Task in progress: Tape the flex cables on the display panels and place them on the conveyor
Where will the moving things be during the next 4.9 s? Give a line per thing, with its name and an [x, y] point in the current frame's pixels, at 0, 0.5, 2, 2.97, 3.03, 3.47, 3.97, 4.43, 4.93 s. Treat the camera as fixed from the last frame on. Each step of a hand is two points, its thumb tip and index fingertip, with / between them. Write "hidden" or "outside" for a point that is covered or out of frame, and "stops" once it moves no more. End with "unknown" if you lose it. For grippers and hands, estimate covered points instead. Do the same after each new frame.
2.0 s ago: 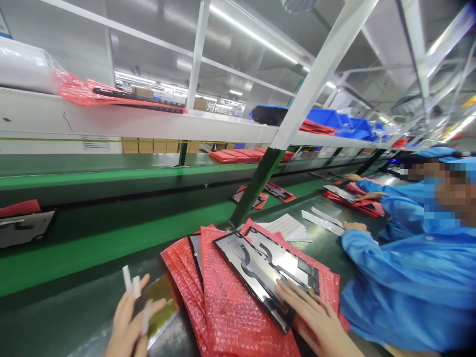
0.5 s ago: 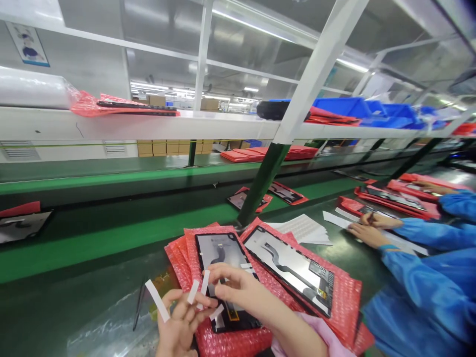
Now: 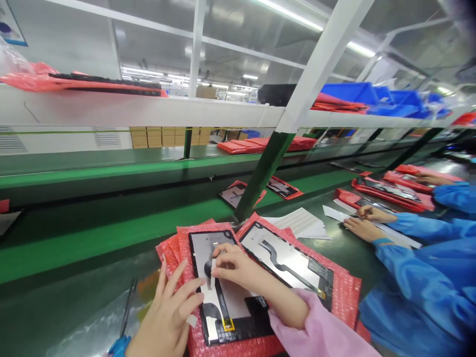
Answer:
display panel with flex cable: [289, 262] [289, 262] [289, 262] [289, 262] [289, 262] [289, 262] [294, 267] [305, 263] [214, 280]
red bubble wrap bag: [297, 270] [297, 270] [297, 270] [297, 270] [297, 270] [297, 270] [300, 276] [316, 297] [217, 294]
white tape strips: [191, 318] [204, 302] [209, 255] [207, 253] [206, 254] [236, 267] [253, 263] [269, 260] [174, 268]
left hand: [174, 310]/[205, 297] [182, 298]/[217, 285] [199, 272]/[217, 262] [199, 270]/[216, 257] [199, 268]/[216, 255] [257, 306]/[254, 282] unknown
right hand: [209, 271]/[216, 274] [206, 270]/[211, 272] [219, 244]/[225, 255] [254, 239]/[259, 240] [280, 242]/[283, 244] [336, 332]/[328, 323] [363, 335]/[351, 336] [360, 283]/[339, 275] [242, 282]/[243, 277]

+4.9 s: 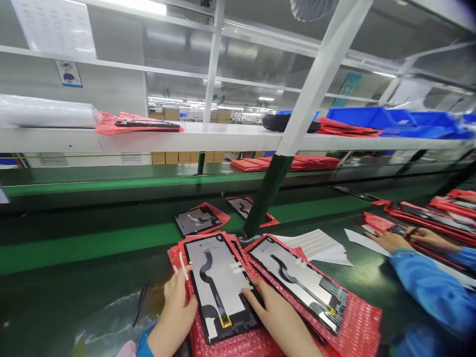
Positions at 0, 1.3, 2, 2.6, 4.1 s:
red bubble wrap bag: [222, 297] [217, 289] stops
display panel with flex cable: [198, 219] [198, 219] [198, 219] [198, 219] [118, 252]
red bubble wrap bag: [207, 217] [207, 217] [207, 217] [207, 217] [100, 261]
left hand: [189, 297]/[194, 268] [181, 300]/[205, 290] [185, 272]/[204, 262] [194, 272]/[211, 274] [94, 256]/[94, 254]
right hand: [244, 287]/[247, 285] [197, 269]/[201, 258] [212, 245]/[224, 260] [214, 255]/[217, 265] [110, 269]/[106, 269]

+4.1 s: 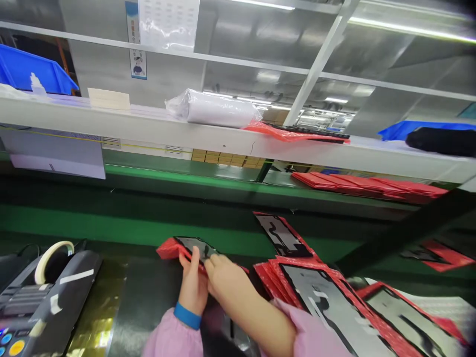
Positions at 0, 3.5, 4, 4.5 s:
display panel with flex cable: [198, 248] [181, 350] stops
red bubble wrap bag: [178, 251] [169, 349] stops
black tweezers: [231, 327] hidden outside hidden
left hand: [201, 253]/[187, 246] outside outside outside

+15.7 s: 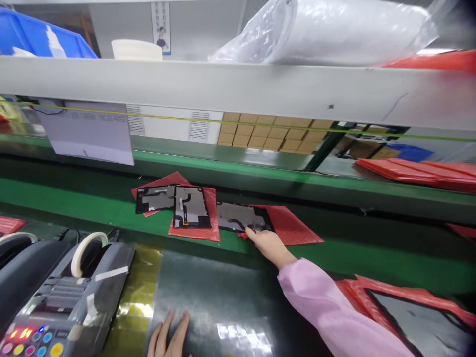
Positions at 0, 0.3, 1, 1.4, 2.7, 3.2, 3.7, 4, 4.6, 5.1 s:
display panel with flex cable: [244, 217] [250, 212] [208, 317] outside outside stops
red bubble wrap bag: [283, 225] [267, 230] outside outside outside stops
black tweezers: [255, 230] [272, 220] [281, 314] outside outside outside outside outside outside outside
right hand: [261, 237]/[247, 232] [263, 216]/[266, 223] [255, 290]/[270, 290] outside outside unknown

